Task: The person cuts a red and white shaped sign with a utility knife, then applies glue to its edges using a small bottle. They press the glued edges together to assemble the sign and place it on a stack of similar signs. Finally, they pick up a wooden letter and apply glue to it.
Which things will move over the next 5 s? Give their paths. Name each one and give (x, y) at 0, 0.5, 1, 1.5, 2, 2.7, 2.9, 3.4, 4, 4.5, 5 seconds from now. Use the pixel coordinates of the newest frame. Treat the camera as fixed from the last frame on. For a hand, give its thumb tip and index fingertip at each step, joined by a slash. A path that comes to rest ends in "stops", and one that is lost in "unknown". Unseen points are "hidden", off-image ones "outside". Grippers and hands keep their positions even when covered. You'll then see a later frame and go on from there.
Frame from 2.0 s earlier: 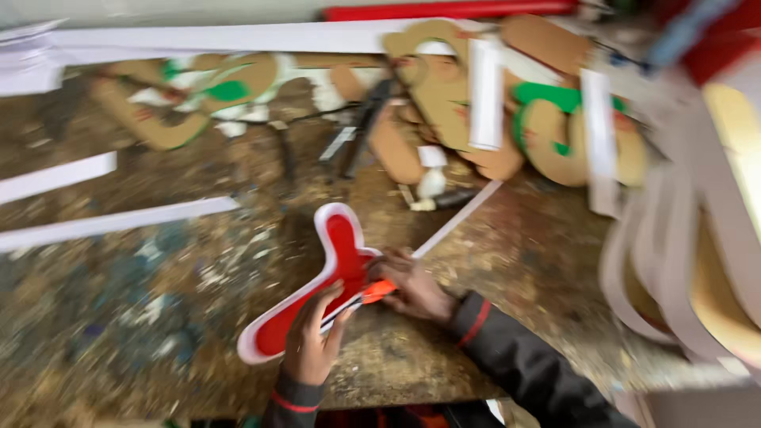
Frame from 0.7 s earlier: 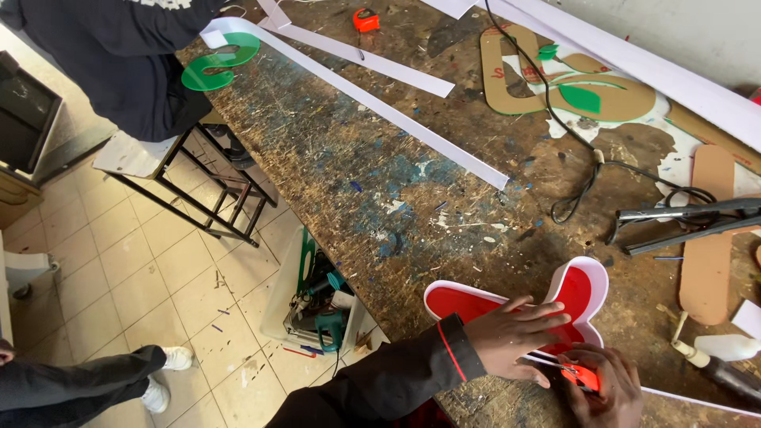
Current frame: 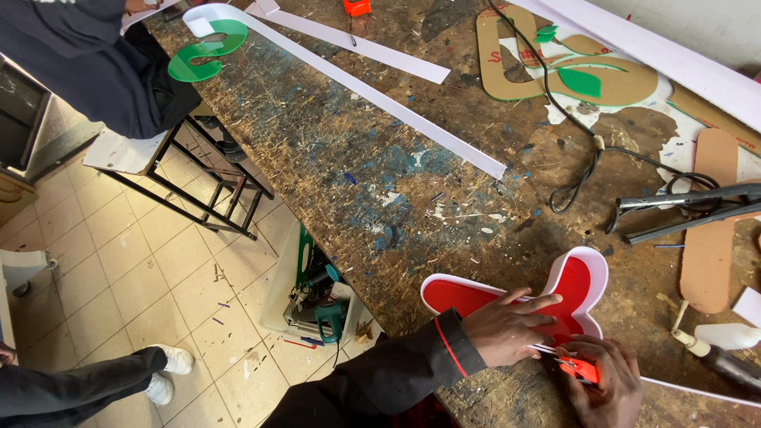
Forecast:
red and white letter-shaped sign: (547, 307) (547, 307) (536, 317) (539, 319) (539, 320) (539, 320) (540, 319) (533, 318) (535, 324) (540, 320) (542, 319)
orange utility knife: (579, 369) (579, 369) (581, 369) (581, 373) (583, 371) (522, 385) (505, 394) (503, 369) (505, 372) (528, 382) (528, 375)
long white plastic edging strip: (702, 391) (708, 395) (739, 394) (733, 392) (726, 390) (665, 364) (656, 362) (673, 376) (675, 378) (634, 366) (642, 365)
left hand: (536, 355)/(540, 347) (534, 354)/(549, 341) (485, 339)/(499, 313) (488, 332)/(491, 285) (473, 325)/(468, 318) (481, 334)/(470, 325) (479, 330)/(468, 322) (482, 330)/(472, 328) (485, 338)/(477, 336) (475, 341)/(467, 325) (476, 339)/(468, 327)
right hand: (566, 364)/(566, 350) (566, 364)/(569, 352) (559, 359)/(572, 353) (552, 357)/(568, 360) (556, 352)/(574, 361) (513, 383)/(504, 395) (489, 389)/(494, 388) (492, 368)/(502, 373) (496, 373)/(505, 369) (511, 390)/(524, 366) (518, 390)/(529, 361)

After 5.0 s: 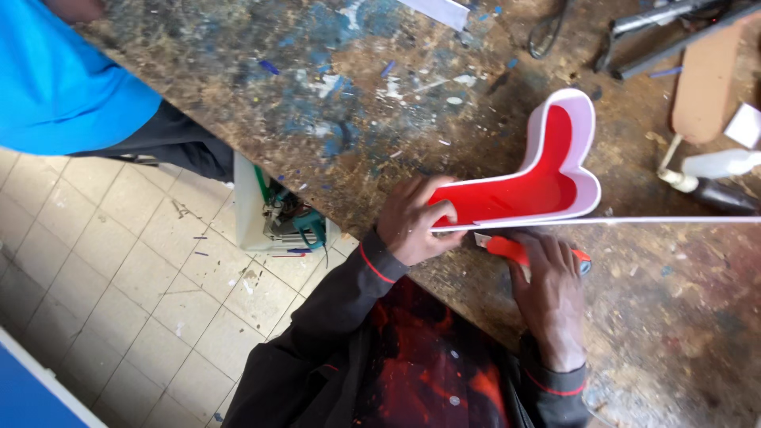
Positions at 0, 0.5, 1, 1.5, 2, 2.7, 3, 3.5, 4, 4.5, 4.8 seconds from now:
red and white letter-shaped sign: (527, 193) (524, 192) (520, 187) (524, 184) (522, 174) stops
orange utility knife: (514, 250) (516, 264) (495, 257) stops
long white plastic edging strip: (636, 220) (657, 214) (652, 197) (641, 185) (629, 172) (617, 158) (626, 165) (624, 161) (619, 162) stops
left hand: (457, 228)/(448, 219) (457, 227)/(447, 221) (461, 223)/(450, 216) (460, 224)/(448, 213) (458, 212)/(443, 209) stops
right hand: (504, 265)/(514, 237) (509, 267)/(505, 259) (486, 258)/(489, 261) (487, 256)/(491, 267) (486, 257)/(493, 257) (491, 265)/(498, 256) stops

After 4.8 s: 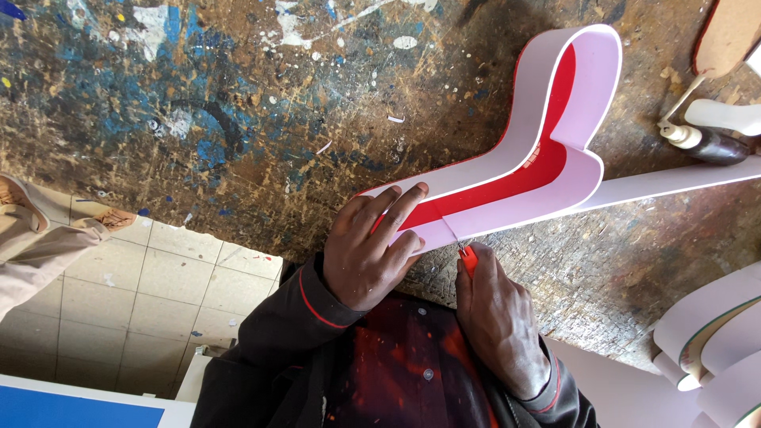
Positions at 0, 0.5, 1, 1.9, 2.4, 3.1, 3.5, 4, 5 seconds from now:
red and white letter-shaped sign: (516, 175) (516, 174) (516, 174) (517, 172) (514, 171) (503, 161) (505, 160) (500, 158) (510, 185)
long white plastic edging strip: (652, 185) (650, 182) (647, 178) (640, 175) (627, 172) (602, 156) (602, 153) (595, 148) (696, 263)
left hand: (425, 229)/(403, 242) (426, 229)/(404, 243) (426, 229)/(403, 241) (426, 229)/(404, 241) (421, 225)/(402, 240) (415, 221)/(401, 236) (416, 222)/(403, 235) (407, 223)/(410, 222) (429, 239)/(406, 253)
right hand: (460, 268)/(468, 252) (461, 265)/(465, 253) (460, 263)/(467, 253) (459, 259)/(475, 263) (461, 258)/(481, 270) (468, 260)/(478, 259) (468, 258)/(487, 268) (466, 259)/(481, 266) (456, 251)/(467, 241)

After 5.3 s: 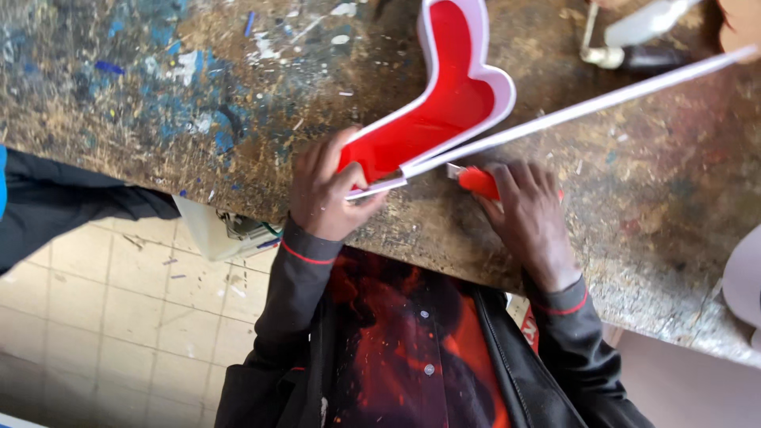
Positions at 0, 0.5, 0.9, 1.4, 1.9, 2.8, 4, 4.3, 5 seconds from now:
orange utility knife: (482, 182) (538, 198) stops
long white plastic edging strip: (583, 108) (573, 103) (576, 115) (577, 120) (608, 111) (623, 108) stops
left hand: (382, 181)/(355, 185) (404, 183)/(387, 175) (406, 171)/(401, 168) (387, 166)/(388, 164) (383, 162)/(387, 164) (386, 163)/(389, 163) (389, 161)/(384, 160) stops
right hand: (473, 199)/(490, 171) (466, 162)/(481, 129) (485, 151)/(488, 153) (506, 150)/(505, 137) (555, 151)/(537, 138) (403, 168)/(403, 163) (404, 164)/(398, 163) (400, 170)/(403, 163) (522, 193)/(527, 184)

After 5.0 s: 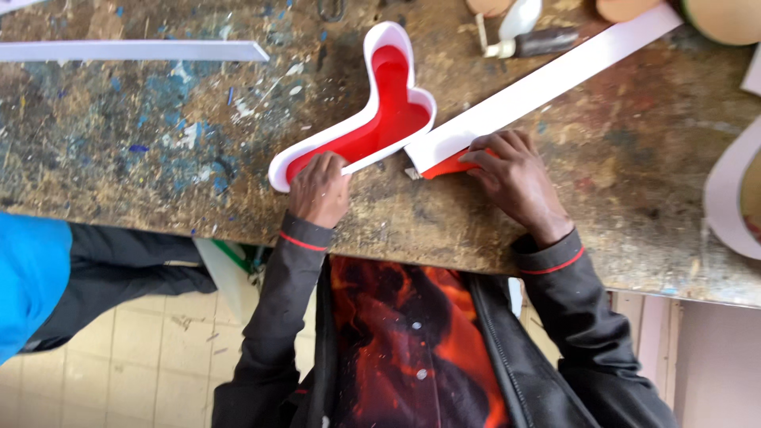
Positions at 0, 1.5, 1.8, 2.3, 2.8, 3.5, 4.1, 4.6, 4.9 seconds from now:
red and white letter-shaped sign: (371, 131) (376, 118) (379, 116) (374, 118) (370, 118) (372, 118) (370, 121) (367, 125) (363, 127)
small white glue bottle: (521, 17) (355, 155) (353, 163) (347, 165) (349, 168) (350, 165) (344, 162) (346, 162) (345, 133)
left hand: (347, 174)/(342, 171) (350, 177)/(335, 147) (349, 177)/(336, 144) (332, 178)/(324, 176) (322, 178)/(324, 180) stops
right hand: (467, 171)/(466, 162) (349, 174)/(341, 158) (355, 177)/(343, 166) (352, 163)/(350, 169) (360, 166)/(349, 169) (355, 163)/(340, 169) (349, 160)/(340, 173) (351, 159)/(342, 169) (333, 165)/(347, 146)

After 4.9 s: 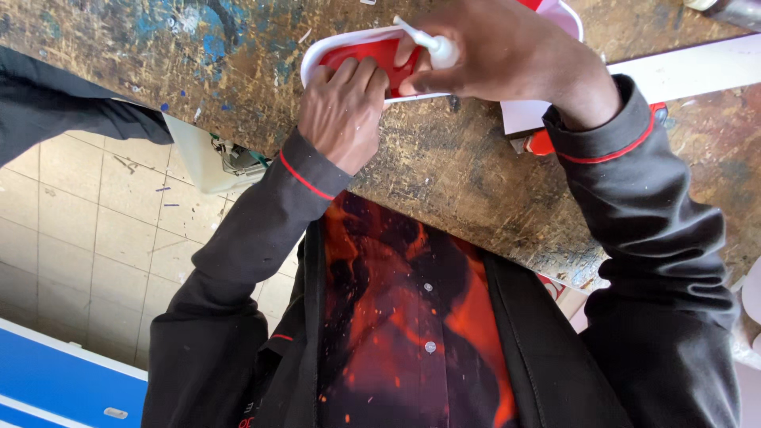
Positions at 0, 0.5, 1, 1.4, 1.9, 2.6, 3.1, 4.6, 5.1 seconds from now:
red and white letter-shaped sign: (458, 42) (450, 56) (446, 47) (461, 55) (464, 50) (464, 52) (461, 54) stops
small white glue bottle: (442, 52) (479, 58) (478, 56) (555, 17) (524, 16) (514, 21) stops
right hand: (401, 91)/(427, 66) (453, 86)/(456, 64) (472, 84)/(442, 40) (512, 19)/outside (496, 7)/outside (483, 12)/outside (485, 13)/outside (478, 13)/outside (480, 14)/outside

